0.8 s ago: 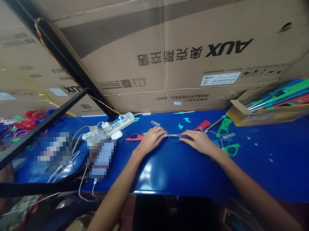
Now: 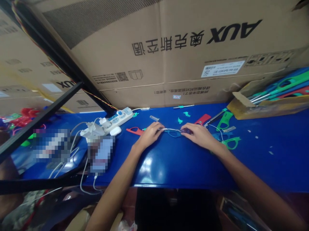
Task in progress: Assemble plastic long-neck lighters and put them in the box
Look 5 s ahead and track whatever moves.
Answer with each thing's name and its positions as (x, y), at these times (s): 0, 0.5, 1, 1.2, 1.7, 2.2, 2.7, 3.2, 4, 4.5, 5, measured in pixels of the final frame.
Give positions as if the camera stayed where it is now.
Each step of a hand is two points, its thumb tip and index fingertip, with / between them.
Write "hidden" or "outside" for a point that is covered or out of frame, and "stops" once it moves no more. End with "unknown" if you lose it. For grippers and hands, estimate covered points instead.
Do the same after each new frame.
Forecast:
metal lighter neck with green collar and wires: (164, 130) (162, 131) (161, 132) (161, 131) (160, 131) (160, 131) (159, 132) (159, 131) (150, 132) stops
left hand: (164, 130)/(166, 130) (165, 132)/(166, 132) (165, 132)/(165, 132) (165, 132)/(165, 132) (165, 132)/(165, 132) (165, 132)/(166, 132) (165, 132)/(166, 132) (165, 132)/(166, 132) (174, 133)/(173, 131) (173, 132)/(171, 133) (172, 132)/(171, 133)

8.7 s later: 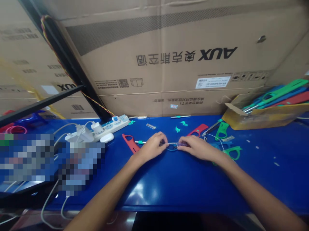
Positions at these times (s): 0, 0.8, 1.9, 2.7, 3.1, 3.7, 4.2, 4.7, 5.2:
blue lighter shell half: (175, 147) (175, 144) (171, 142) (171, 142) (171, 142) (171, 143) (171, 143) (171, 142) (175, 141)
metal lighter neck with green collar and wires: (145, 142) (146, 143) (161, 144) (161, 145) (162, 145) (164, 146) (163, 145) (166, 144) (160, 143)
small dark red screwdriver: (184, 144) (184, 140) (182, 148) (183, 147) (182, 147) (182, 144) (183, 145) (184, 145) (199, 131)
left hand: (168, 144)/(167, 144) (167, 144)/(168, 146) (161, 145)/(162, 145) (161, 146)/(162, 146) (162, 145)/(163, 146) (163, 145)/(165, 145) (162, 145)/(163, 146) (162, 146)/(169, 144) (160, 145)/(163, 143)
right hand: (178, 147)/(180, 148) (175, 142)/(175, 143) (174, 147)/(171, 144) (175, 146)/(171, 145) (174, 146)/(171, 146) (175, 145)/(174, 146) (176, 147)/(175, 146) (177, 149)/(173, 144) (191, 130)/(187, 128)

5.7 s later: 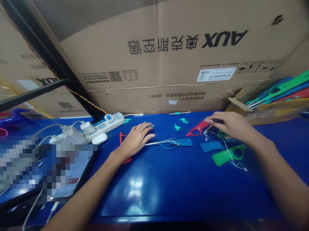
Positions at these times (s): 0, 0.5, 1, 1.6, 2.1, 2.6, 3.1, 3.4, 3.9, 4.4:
metal lighter neck with green collar and wires: (151, 144) (151, 144) (164, 141) (134, 145) (133, 145) (133, 146) (131, 146) stops
small dark red screwdriver: (218, 121) (189, 136) (187, 135) (185, 142) (187, 142) (192, 145) (190, 147) stops
small green trigger piece: (177, 127) (177, 128) (179, 130) (168, 135) (169, 141) (169, 143) (166, 145) stops
left hand: (154, 135)/(154, 129) (162, 141)/(162, 135) (164, 143)/(165, 138) (166, 143)/(169, 136) (165, 142)/(165, 142) (165, 142)/(165, 142) (163, 144)/(161, 144) stops
right hand: (205, 121)/(203, 122) (189, 135)/(178, 132) (183, 134)/(177, 130) (177, 140)/(167, 139) (181, 141)/(176, 142) (183, 147)/(177, 146) (180, 151)/(173, 150) stops

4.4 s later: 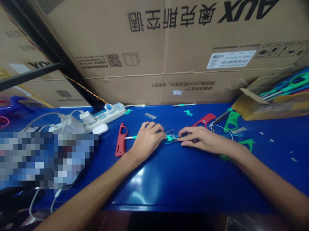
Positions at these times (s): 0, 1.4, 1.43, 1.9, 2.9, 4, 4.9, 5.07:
metal lighter neck with green collar and wires: (131, 138) (132, 136) (132, 136) (131, 136) (131, 135) (131, 135) (154, 135) (154, 135)
small dark red screwdriver: (195, 141) (195, 139) (195, 139) (196, 138) (197, 136) (212, 123) (248, 114) (267, 123)
left hand: (166, 136)/(166, 137) (169, 143)/(168, 135) (169, 143)/(168, 135) (169, 146)/(169, 137) (169, 144)/(168, 133) (168, 141)/(169, 136) (161, 130)/(159, 119) (161, 127)/(158, 115)
right hand: (183, 145)/(176, 144) (184, 139)/(178, 139) (184, 139)/(178, 139) (185, 138)/(180, 139) (187, 135)/(184, 138) (200, 122)/(195, 122) (233, 117)/(238, 126) (253, 126)/(261, 133)

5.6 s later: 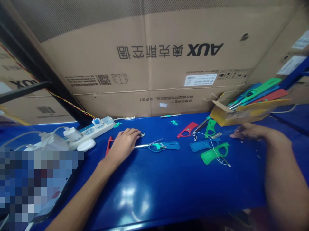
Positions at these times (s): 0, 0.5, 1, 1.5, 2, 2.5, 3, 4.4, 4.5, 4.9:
small dark red screwdriver: (238, 130) (240, 133) (204, 123) (177, 141) (197, 125) (223, 127) (213, 125) (223, 131) (220, 130) (212, 131)
clear lighter fuel tank: (141, 135) (142, 131) (152, 137) (154, 137) (138, 126) (141, 129) (148, 134) hidden hidden hidden
clear lighter fuel tank: (216, 135) (216, 135) (216, 135) (216, 135) (216, 135) (216, 135) (216, 135) (216, 135) (213, 134) (199, 134)
left hand: (140, 136)/(142, 135) (141, 134)/(141, 133) (153, 141)/(156, 136) (153, 143)/(155, 137) (140, 131)/(142, 134) (143, 133)/(144, 137) (148, 138)/(149, 136) (151, 141)/(152, 140) (152, 143)/(153, 141) (154, 145)/(153, 144)

